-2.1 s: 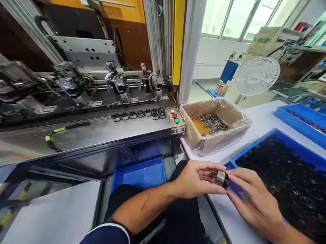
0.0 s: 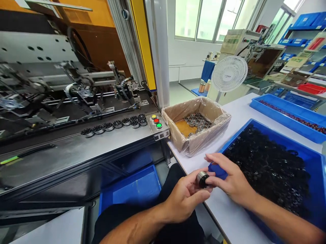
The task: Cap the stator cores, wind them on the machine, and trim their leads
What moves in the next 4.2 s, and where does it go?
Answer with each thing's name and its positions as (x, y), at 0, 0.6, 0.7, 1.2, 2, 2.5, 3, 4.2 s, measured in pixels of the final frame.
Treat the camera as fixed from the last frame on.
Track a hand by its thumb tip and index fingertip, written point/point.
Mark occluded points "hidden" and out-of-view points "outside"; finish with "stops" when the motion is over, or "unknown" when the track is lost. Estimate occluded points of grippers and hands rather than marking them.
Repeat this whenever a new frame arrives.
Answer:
steel stator core: (202, 179) (200, 182) (202, 184) (191, 177) (187, 171) (199, 178) (200, 184) (199, 185)
black plastic end cap: (204, 181) (200, 186) (202, 188) (188, 178) (183, 171) (195, 178) (195, 183) (194, 184)
black plastic end cap: hidden hidden hidden hidden hidden (204, 179) (205, 184) (204, 186)
left hand: (209, 192)/(213, 171) (210, 189)/(215, 176) (211, 195)/(214, 177) (204, 192)/(202, 171) (194, 186)/(195, 160) (210, 200)/(207, 170) (209, 220)/(208, 176) (207, 220)/(207, 178)
right hand: (206, 178)/(206, 158) (205, 184)/(198, 175) (213, 179)/(207, 166) (230, 148)/(236, 151) (237, 142)/(237, 143) (211, 185)/(207, 182) (210, 189)/(205, 181) (210, 190)/(204, 181)

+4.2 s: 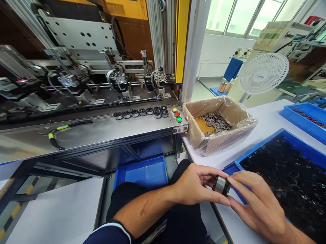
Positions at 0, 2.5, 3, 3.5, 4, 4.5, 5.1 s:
steel stator core: (221, 185) (109, 117) stops
steel stator core: hidden hidden (217, 118) (201, 158) (216, 181) (221, 183) (218, 182)
black plastic end cap: hidden hidden hidden (244, 162) (230, 186) (226, 186) (224, 184)

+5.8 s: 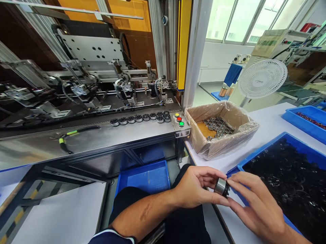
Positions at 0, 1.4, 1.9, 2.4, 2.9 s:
steel stator core: (221, 187) (208, 169) (207, 175) (213, 178) (222, 186)
black plastic end cap: (226, 189) (206, 167) (204, 174) (209, 177) (217, 184)
black plastic end cap: hidden hidden hidden (235, 184) (228, 188)
left hand: (230, 223)/(226, 179) (212, 169)/(213, 161) (217, 189)/(217, 170) (225, 202)/(224, 171) (235, 212)/(230, 178)
right hand: (229, 194)/(228, 183) (256, 156)/(262, 160) (266, 157)/(268, 160) (246, 183)/(242, 175) (236, 194)/(230, 184)

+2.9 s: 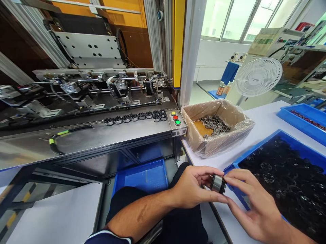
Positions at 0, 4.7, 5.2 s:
steel stator core: (217, 184) (150, 119) (150, 119)

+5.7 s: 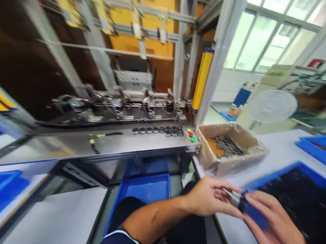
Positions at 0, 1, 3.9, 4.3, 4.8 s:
steel stator core: (236, 199) (234, 202) (241, 198) (260, 214) (252, 211)
black plastic end cap: hidden (240, 206) (236, 196) (254, 210) (246, 208)
black plastic end cap: hidden hidden (269, 202) (268, 218) (258, 215)
left hand: (243, 232)/(240, 195) (247, 233)/(241, 198) (260, 230)/(249, 195) outside/(269, 211) (266, 242)/(260, 208)

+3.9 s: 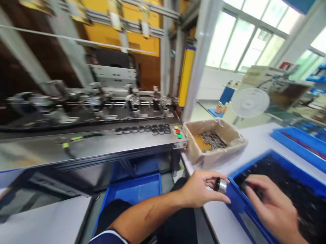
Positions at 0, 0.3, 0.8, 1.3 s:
steel stator core: (222, 186) (231, 200) (227, 200) (225, 200)
black plastic end cap: (218, 184) (233, 195) (226, 194) (223, 193)
black plastic end cap: (244, 186) (244, 200) (236, 198) (233, 198)
left hand: (235, 211)/(229, 182) (250, 224)/(245, 194) (241, 220)/(238, 192) (241, 226)/(236, 193)
right hand: (251, 192)/(250, 188) (248, 200)/(244, 194) (240, 204)/(238, 194) (238, 206)/(233, 194)

